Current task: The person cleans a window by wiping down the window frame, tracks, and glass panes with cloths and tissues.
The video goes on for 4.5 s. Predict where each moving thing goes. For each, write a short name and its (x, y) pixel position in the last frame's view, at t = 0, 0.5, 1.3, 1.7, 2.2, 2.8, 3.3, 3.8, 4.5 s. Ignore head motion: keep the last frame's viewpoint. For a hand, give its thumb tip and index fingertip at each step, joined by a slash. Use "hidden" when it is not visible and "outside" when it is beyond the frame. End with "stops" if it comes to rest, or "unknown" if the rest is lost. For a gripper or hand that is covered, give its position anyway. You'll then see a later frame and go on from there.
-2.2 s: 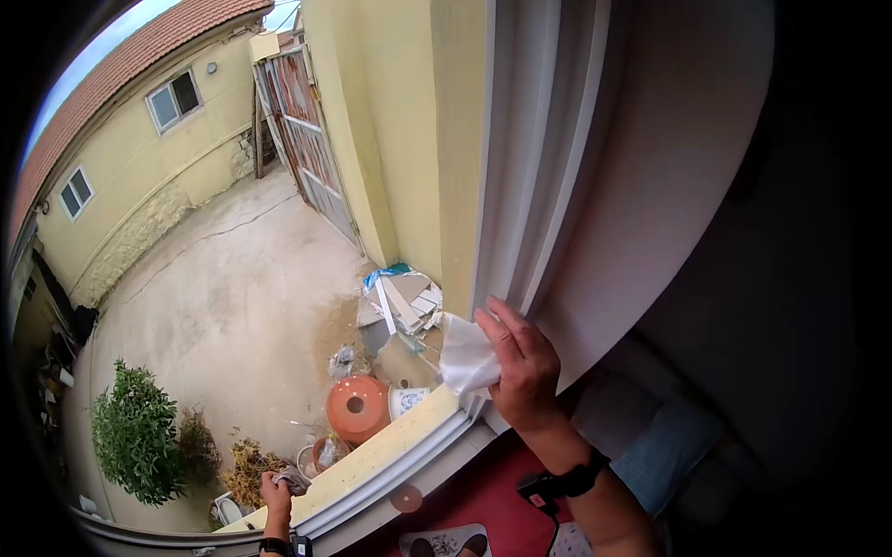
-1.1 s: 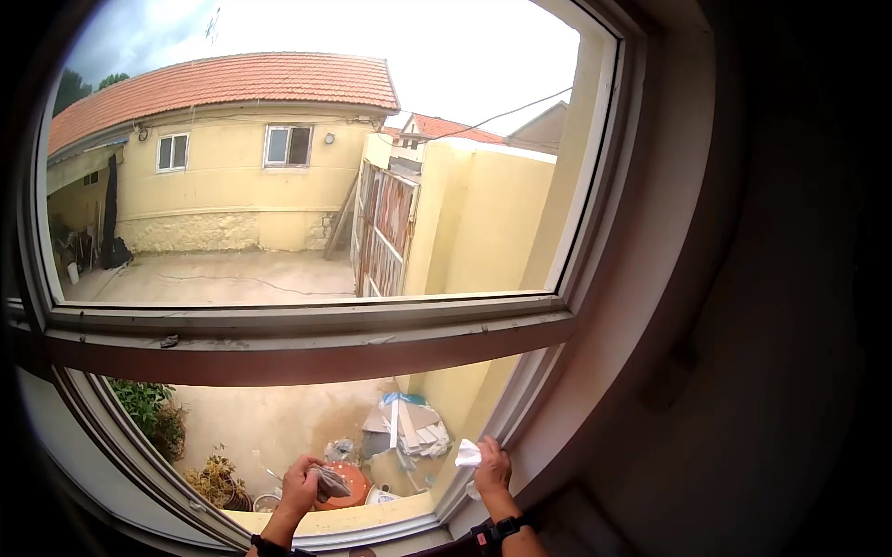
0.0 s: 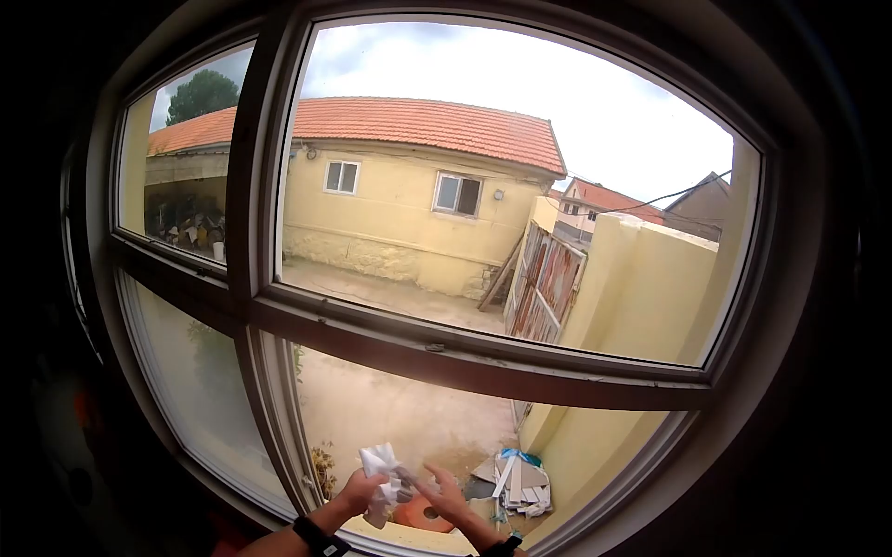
white tissue: (376, 464) (375, 447) (287, 392) (286, 393) (277, 407) stops
dirty grey crumpled rag: (397, 489) (471, 490) (711, 384) (699, 383) (693, 394) (684, 391) (663, 388) (671, 386) (660, 383)
left hand: (386, 479)/(392, 472) (371, 466)/(375, 444) (281, 403)/(276, 387) (280, 406)/(279, 388) (266, 417)/(267, 398) (263, 411)/(263, 397) stops
right hand: (416, 475)/(420, 469) (482, 487)/(473, 484) (704, 381)/(715, 377) (691, 383)/(699, 373) (693, 394)/(695, 380) (680, 396)/(684, 379) (659, 393)/(659, 373) (667, 379)/(666, 373) (652, 385)/(664, 377)

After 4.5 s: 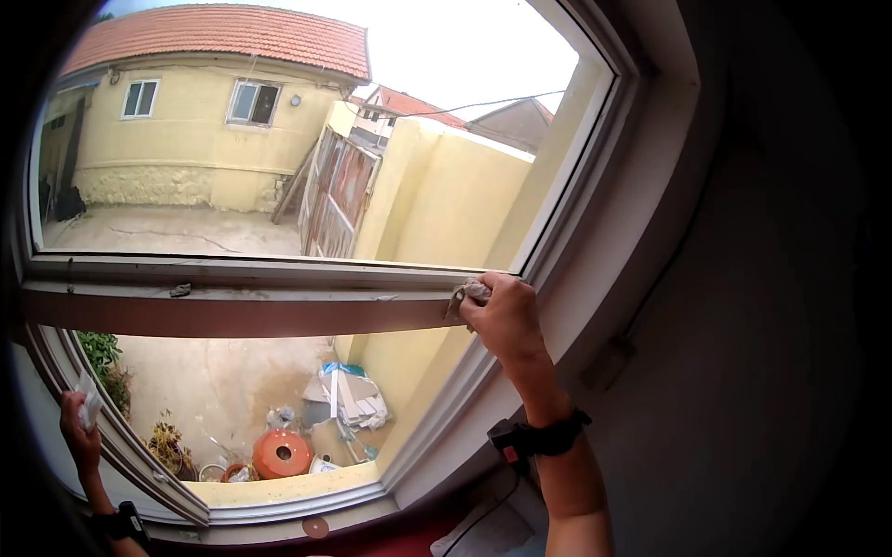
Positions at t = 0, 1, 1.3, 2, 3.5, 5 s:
white tissue: (88, 401) (90, 401) (91, 401) (98, 402) (324, 360) (319, 358)
dirty grey crumpled rag: (471, 295) (482, 294) (443, 303) (197, 401) hidden hidden
left hand: (84, 417)/(78, 401) (89, 417)/(82, 402) (91, 413)/(83, 403) (101, 416)/(79, 387) (82, 292)/(65, 286) (185, 288)/(186, 281)
right hand: (462, 298)/(475, 289) (475, 292)/(485, 280) (428, 306)/(437, 293) (199, 414)/(185, 389) (351, 326)/(363, 310) (344, 318)/(359, 311)

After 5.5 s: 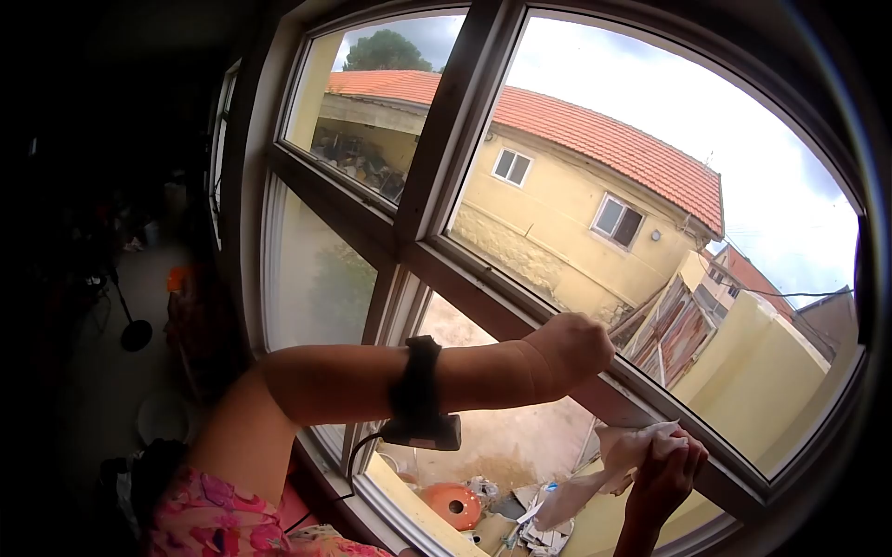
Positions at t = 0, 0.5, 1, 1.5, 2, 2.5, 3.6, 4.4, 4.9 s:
left hand: (578, 358)/(578, 361) (580, 346)/(577, 353) (568, 358)/(577, 358) (575, 345)/(578, 343) (577, 353)/(581, 351) (554, 352)/(572, 342) (502, 461)/(516, 456) (555, 355)/(565, 346) (567, 343)/(565, 343)

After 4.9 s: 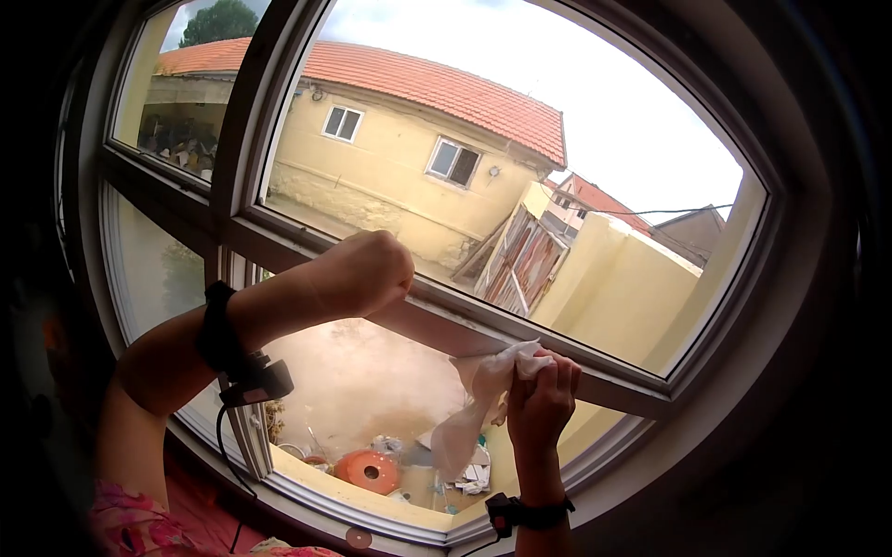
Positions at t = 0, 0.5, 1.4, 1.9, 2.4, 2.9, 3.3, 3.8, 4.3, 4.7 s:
left hand: (396, 288)/(394, 288) (388, 293)/(388, 295) (393, 290)/(397, 287) (393, 301)/(402, 297) (364, 338)/(370, 336) (390, 301)/(396, 299) (388, 289)/(397, 291) (389, 289)/(395, 291) (377, 286)/(377, 287) (334, 396)/(365, 371)

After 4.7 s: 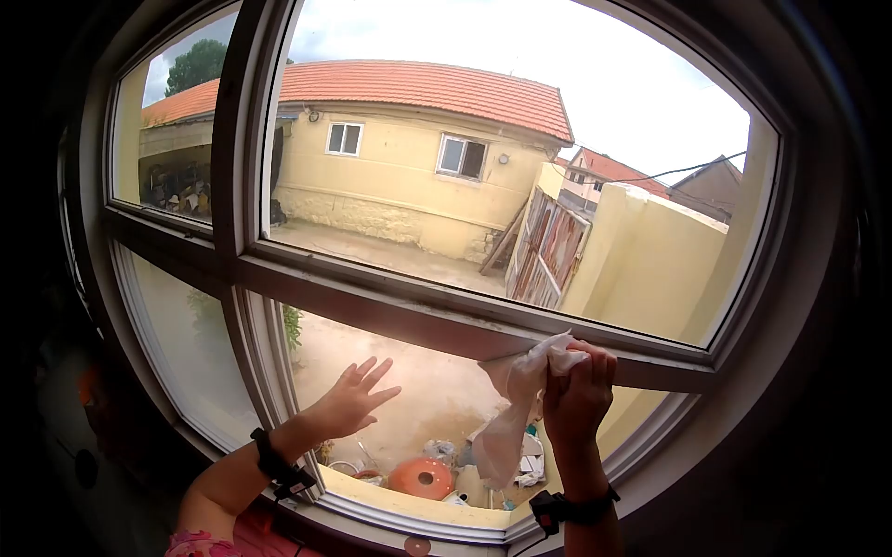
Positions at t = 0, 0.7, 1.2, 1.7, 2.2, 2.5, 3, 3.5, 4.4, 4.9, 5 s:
white tissue: (520, 383) (416, 422) (292, 406) (361, 413) (382, 414) (385, 415) (322, 386) (290, 372) (372, 396) (341, 410) (330, 409)
dirty grey crumpled rag: hidden (651, 401) (683, 345) (702, 349) (701, 354) (704, 352) (682, 350) (652, 362) (552, 334) (603, 363) (597, 365)
left hand: (371, 415)/(397, 385) (398, 422)/(408, 399) (276, 410)/(278, 389) (346, 416)/(348, 397) (362, 420)/(370, 400) (365, 420)/(374, 400) (303, 394)/(303, 373) (273, 385)/(272, 360) (356, 401)/(359, 379) (325, 415)/(325, 395) (313, 415)/(312, 395)
right hand: (554, 360)/(567, 356) (651, 399)/(669, 386) (679, 350)/(685, 340) (700, 353)/(706, 338) (700, 368)/(703, 348) (699, 364)/(698, 347) (683, 362)/(688, 342) (651, 371)/(655, 353) (557, 354)/(558, 332) (600, 364)/(599, 347) (597, 360)/(601, 352)

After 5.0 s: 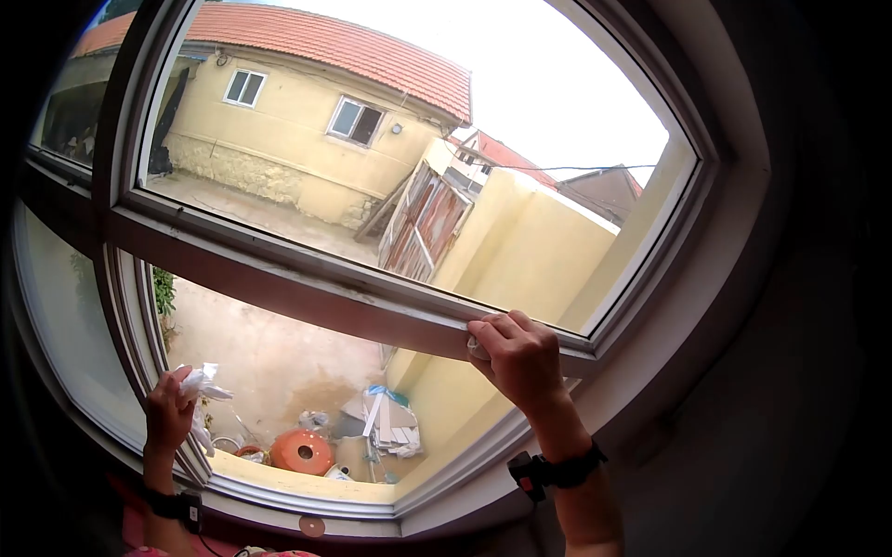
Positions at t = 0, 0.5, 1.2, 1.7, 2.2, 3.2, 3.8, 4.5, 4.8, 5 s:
white tissue: (203, 386) (198, 387) (192, 385) (213, 384) (208, 382) (191, 375) (188, 391) (236, 389) (257, 372) (248, 361)
dirty grey crumpled rag: (477, 347) (498, 335) (507, 331) (489, 325) (506, 331) (464, 335) (181, 291) (295, 368) hidden hidden
left hand: (187, 393)/(184, 370) (185, 396)/(182, 372) (179, 394)/(176, 370) (196, 393)/(195, 367) (194, 391)/(193, 366) (177, 384)/(177, 360) (180, 400)/(169, 367) (219, 360)/(249, 365) (246, 350)/(267, 356) (248, 361)/(259, 365)
right hand: (477, 341)/(481, 334) (488, 339)/(481, 325) (487, 325)/(489, 325) (476, 323)/(477, 324) (484, 328)/(488, 327) (462, 335)/(469, 321) (184, 297)/(191, 277) (299, 361)/(301, 353) (267, 361)/(266, 362) (251, 393)/(258, 369)

